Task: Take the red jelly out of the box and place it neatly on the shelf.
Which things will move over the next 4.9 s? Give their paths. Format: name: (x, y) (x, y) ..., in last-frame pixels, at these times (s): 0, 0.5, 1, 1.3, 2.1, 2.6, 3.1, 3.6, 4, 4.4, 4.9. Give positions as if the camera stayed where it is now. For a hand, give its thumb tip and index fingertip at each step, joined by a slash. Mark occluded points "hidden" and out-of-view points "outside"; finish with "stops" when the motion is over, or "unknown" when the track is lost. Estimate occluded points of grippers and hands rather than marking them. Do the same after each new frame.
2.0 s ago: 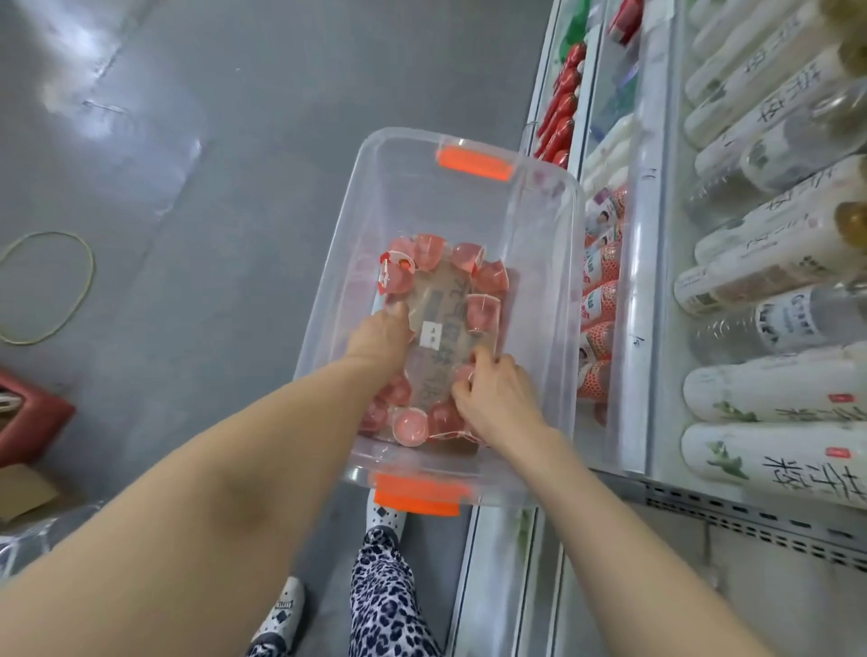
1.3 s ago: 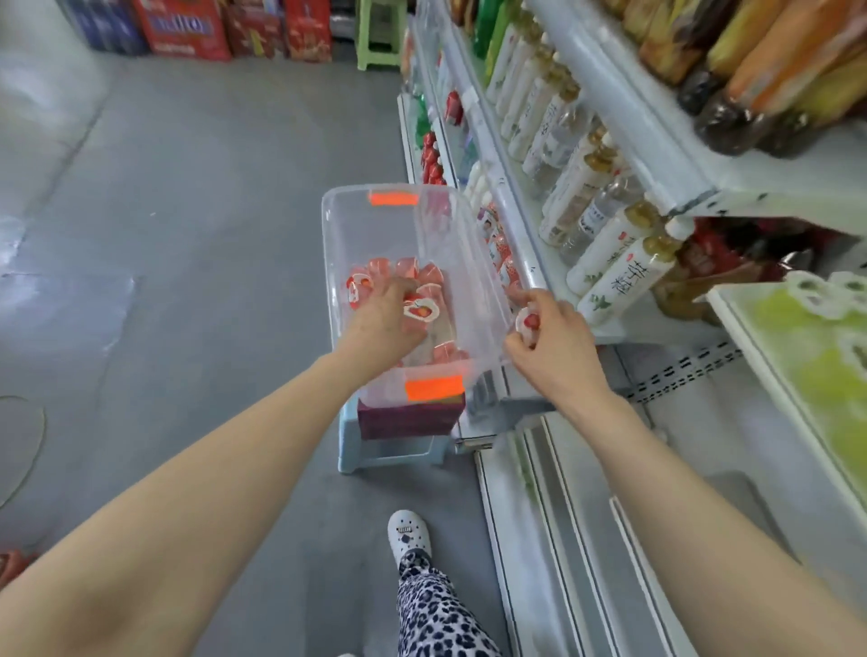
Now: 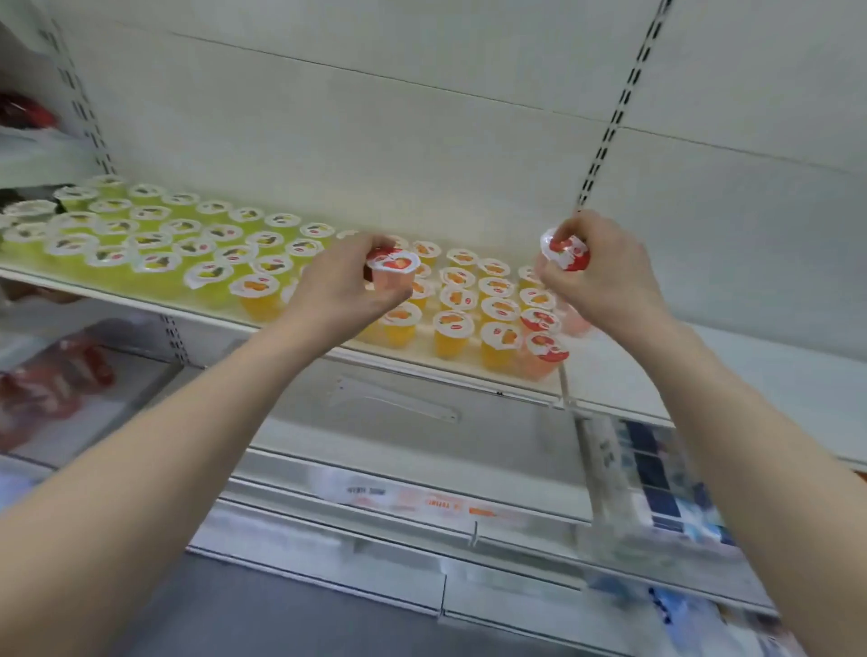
red jelly cup: (565, 251) (606, 338) (595, 339) stops
red jelly cup: (393, 268) (480, 282) (529, 296) (603, 347) (603, 369) stops
left hand: (411, 288)/(397, 247) (511, 302)/(491, 259) (568, 318)/(546, 276) (639, 370)/(614, 322) (632, 381)/(606, 344) (459, 293)/(437, 278) outside outside outside outside outside
right hand: (543, 263)/(555, 244) (603, 351)/(610, 338) (604, 331)/(606, 333) (640, 309)/(635, 292) (634, 306)/(630, 286) (519, 279)/(515, 254) (121, 311)/(122, 275) outside outside outside outside

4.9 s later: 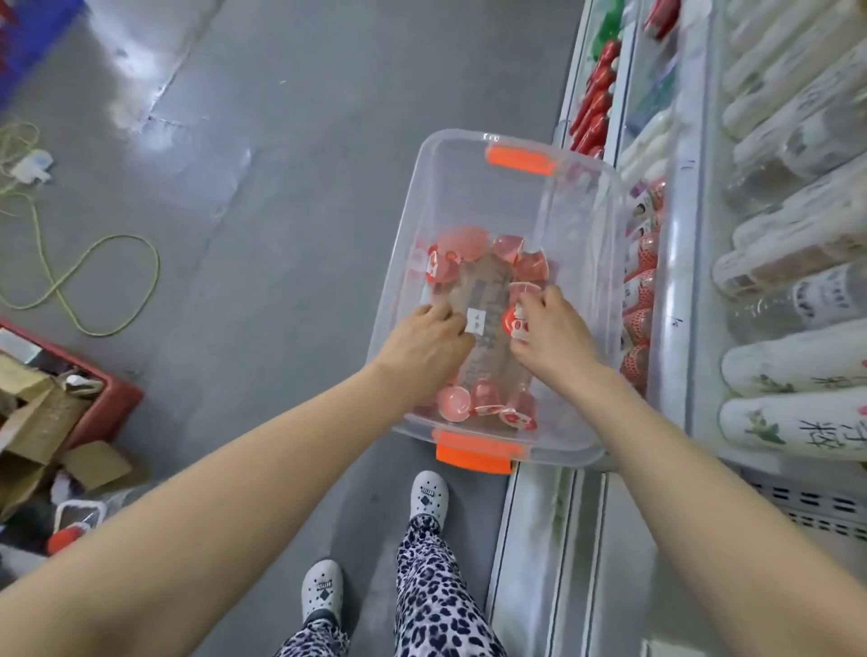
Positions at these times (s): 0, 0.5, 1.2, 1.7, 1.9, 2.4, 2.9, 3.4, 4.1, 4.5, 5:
red jelly cup: (518, 320) (546, 292) (605, 425) outside hidden hidden hidden hidden hidden hidden hidden
red jelly cup: hidden hidden (461, 390) outside hidden hidden hidden hidden hidden hidden hidden
left hand: (440, 350)/(458, 345) (448, 363)/(456, 344) (460, 400)/(476, 360) outside unknown
right hand: (516, 336)/(520, 294) (543, 309)/(551, 266) (583, 444)/(625, 385) outside unknown

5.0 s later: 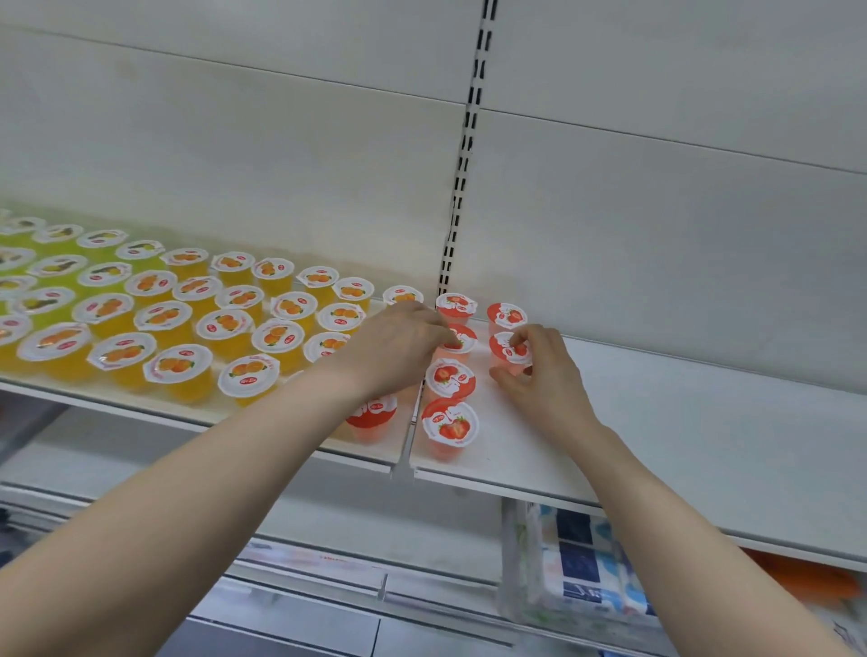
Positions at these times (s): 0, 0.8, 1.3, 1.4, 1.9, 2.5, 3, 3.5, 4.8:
left hand: (429, 338)/(458, 332) (16, 312)/(35, 287) outside outside outside outside outside outside outside
right hand: (497, 372)/(513, 349) (168, 294)/(199, 262) outside outside outside outside outside outside outside

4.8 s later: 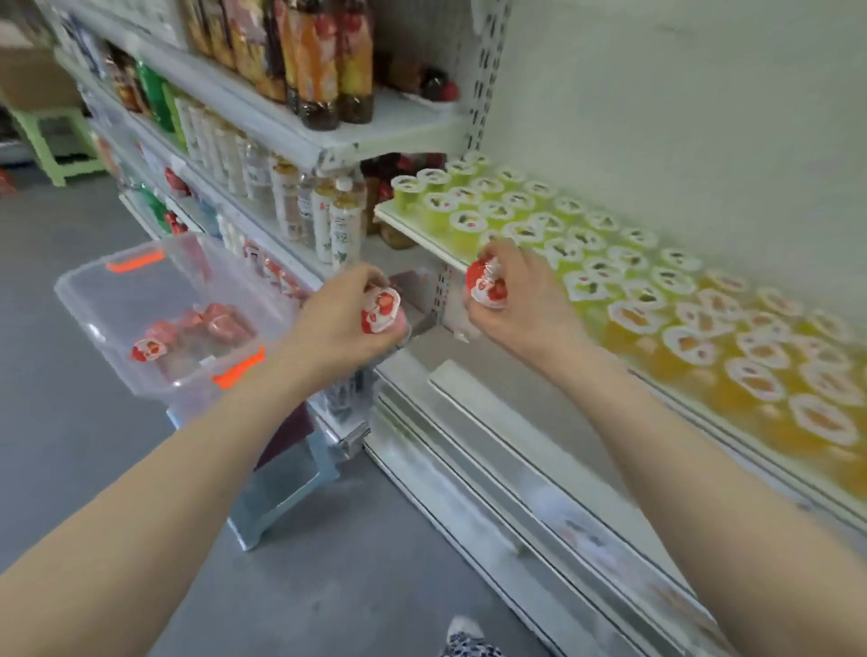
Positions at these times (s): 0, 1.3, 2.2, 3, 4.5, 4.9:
red jelly cup: (486, 282) outside outside hidden hidden hidden
red jelly cup: (383, 312) outside outside outside hidden hidden
left hand: (404, 327)/(386, 289) outside outside outside (174, 348)/(157, 330) (171, 347)/(162, 334)
right hand: (467, 298)/(483, 261) outside outside outside (229, 326)/(214, 304) (234, 320)/(221, 313)

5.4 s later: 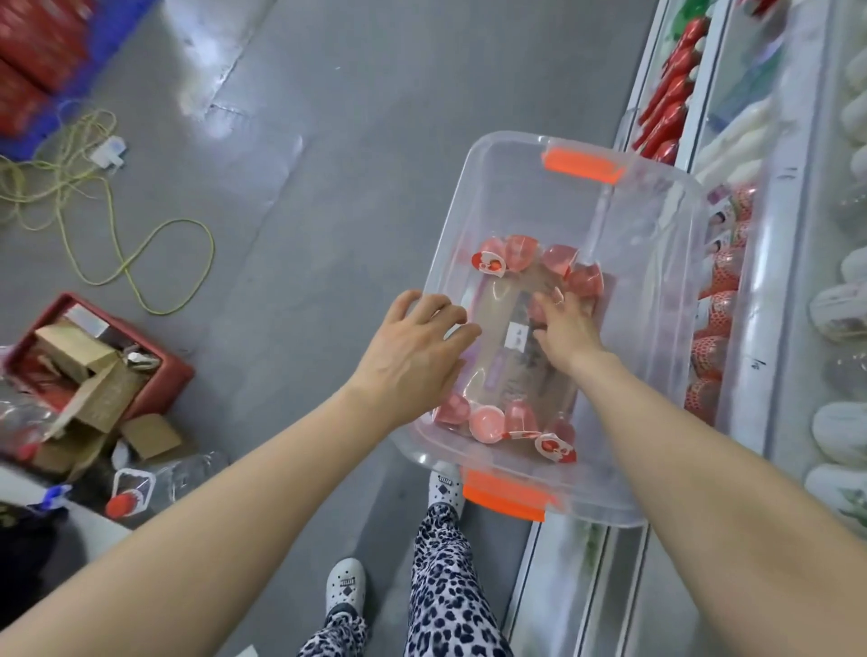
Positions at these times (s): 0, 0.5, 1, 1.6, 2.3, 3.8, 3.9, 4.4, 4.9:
red jelly cup: (543, 309) (552, 353) (566, 357) (551, 362) outside hidden hidden hidden hidden
red jelly cup: (558, 259) (558, 259) hidden hidden (597, 503) hidden hidden hidden hidden
left hand: (451, 355)/(466, 332) (466, 338)/(489, 307) (548, 270)/(580, 246) (546, 307)/(561, 298) (549, 547)/(643, 517) unknown
right hand: (544, 329)/(539, 296) (556, 357)/(560, 335) (568, 366)/(582, 348) (549, 372)/(570, 361) (579, 613)/(663, 646) unknown

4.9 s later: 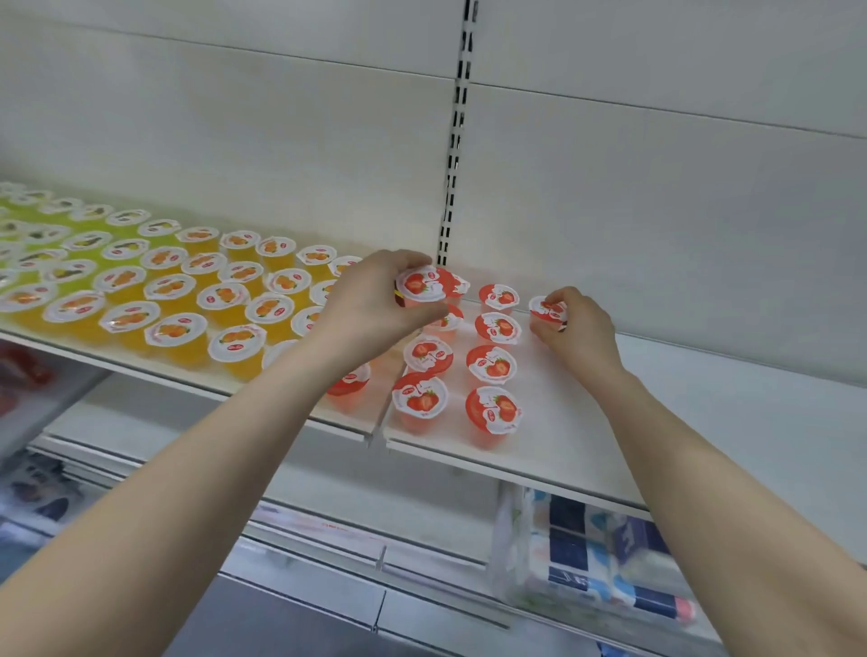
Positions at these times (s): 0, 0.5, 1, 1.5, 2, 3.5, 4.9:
red jelly cup: (424, 287) (550, 324) (559, 346) (551, 352) (551, 352) hidden hidden
left hand: (451, 304)/(430, 257) (563, 346)/(548, 302) (573, 367)/(546, 322) (489, 309)/(482, 275) (146, 362)/(141, 315) outside outside
right hand: (537, 323)/(548, 305) (595, 340)/(596, 305) (610, 344)/(609, 312) (549, 311)/(544, 281) (228, 347)/(232, 297) outside outside

